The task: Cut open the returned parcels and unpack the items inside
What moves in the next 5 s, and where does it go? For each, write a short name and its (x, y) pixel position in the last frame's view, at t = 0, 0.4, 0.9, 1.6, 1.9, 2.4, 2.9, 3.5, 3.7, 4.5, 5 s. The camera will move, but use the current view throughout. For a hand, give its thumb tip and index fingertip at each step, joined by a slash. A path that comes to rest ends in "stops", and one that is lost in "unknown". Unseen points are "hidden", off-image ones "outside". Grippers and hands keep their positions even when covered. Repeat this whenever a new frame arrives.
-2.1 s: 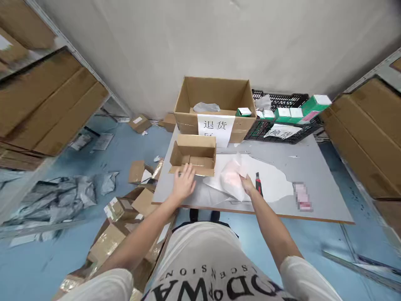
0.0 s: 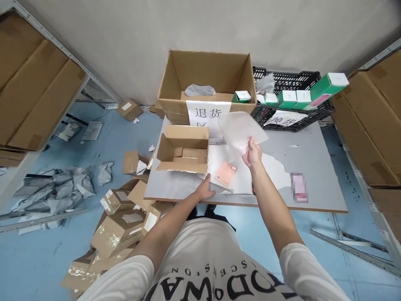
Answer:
pink booklet: (225, 174) (226, 173) (227, 173) (227, 172) (229, 169) (236, 151) (221, 179) (223, 182) (221, 179) (231, 177) (248, 178)
white foam wrapping sheet: (241, 132) (242, 140) (246, 148) (245, 157) (245, 157) (245, 157) (245, 157) (245, 157) (245, 157) (245, 157) (242, 155)
left hand: (214, 193)/(210, 174) (218, 190)/(214, 171) (224, 188)/(215, 171) (221, 179)/(221, 176) (227, 181)/(227, 175) (236, 167)/(238, 156) (211, 182)/(216, 177) (223, 193)/(220, 179) (222, 192)/(225, 183) (225, 174)/(230, 174) (224, 151)/(218, 145)
right hand: (251, 138)/(248, 134) (254, 155)/(250, 152) (248, 164)/(247, 166) (229, 180)/(229, 177) (231, 177)/(230, 173) (231, 172)/(231, 160) (235, 182)/(229, 174) (231, 189)/(228, 185) (219, 195)/(218, 185) (239, 183)/(237, 182) (257, 183)/(255, 184)

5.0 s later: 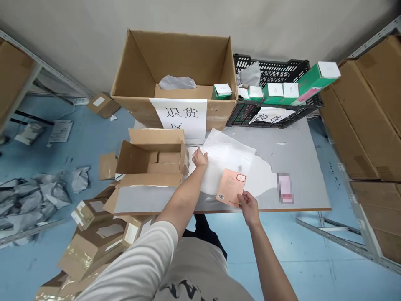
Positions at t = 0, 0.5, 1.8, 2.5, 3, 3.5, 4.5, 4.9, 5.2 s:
pink booklet: (231, 187) (230, 189) (198, 192) (196, 194) (200, 194) (199, 195) (207, 193) (202, 198) (199, 203)
white foam wrapping sheet: (226, 159) (227, 160) (215, 192) (215, 190) (209, 189) (193, 195) (206, 197) (201, 205) (198, 210)
left hand: (206, 154)/(199, 147) (206, 155)/(204, 148) (189, 195)/(197, 192) (194, 198)/(194, 193) (199, 197)/(198, 192) unknown
right hand: (239, 194)/(238, 193) (237, 195)/(236, 194) (204, 195)/(204, 194) (226, 202)/(236, 201) (213, 199)/(211, 194) (202, 206)/(197, 197) (210, 194)/(212, 190) (206, 203)/(209, 196) (205, 205)/(205, 198)

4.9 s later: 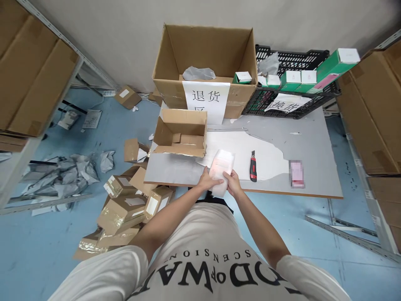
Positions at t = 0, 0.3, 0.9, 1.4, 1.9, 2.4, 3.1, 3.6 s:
pink booklet: (220, 170) (217, 173) (213, 182) (209, 185) (208, 178) (220, 164) (285, 64) hidden
white foam wrapping sheet: (221, 171) (218, 175) (213, 182) (209, 185) (208, 178) (218, 164) (286, 62) hidden
right hand: (224, 172)/(225, 169) (223, 173)/(222, 169) (222, 170)/(217, 165) (225, 182)/(216, 176) (225, 181)/(217, 176) (235, 167)/(231, 165) (282, 76)/(289, 69) unknown

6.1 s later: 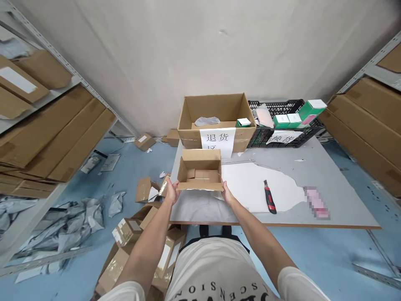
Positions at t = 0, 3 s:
left hand: (166, 178)/(183, 180) (178, 190)/(180, 189)

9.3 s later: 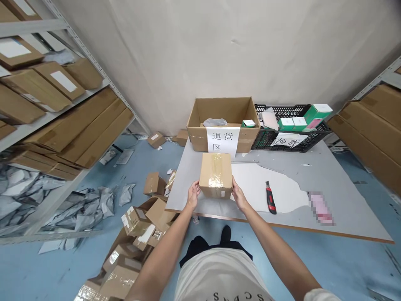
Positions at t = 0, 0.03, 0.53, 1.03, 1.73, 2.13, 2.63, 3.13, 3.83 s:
taped cardboard parcel: (216, 174) (216, 174) (216, 174) (222, 170) (223, 172) (222, 172) (227, 165) (221, 166) (218, 168)
left hand: (194, 185)/(201, 180) (194, 184)/(201, 179) (204, 156)/(205, 153) (201, 161)/(203, 158) (206, 176)/(206, 174) (207, 172)/(210, 168) (204, 166)/(213, 169) unknown
right hand: (236, 184)/(231, 176) (236, 185)/(231, 176) (228, 197)/(232, 187) (239, 182)/(236, 179) unknown

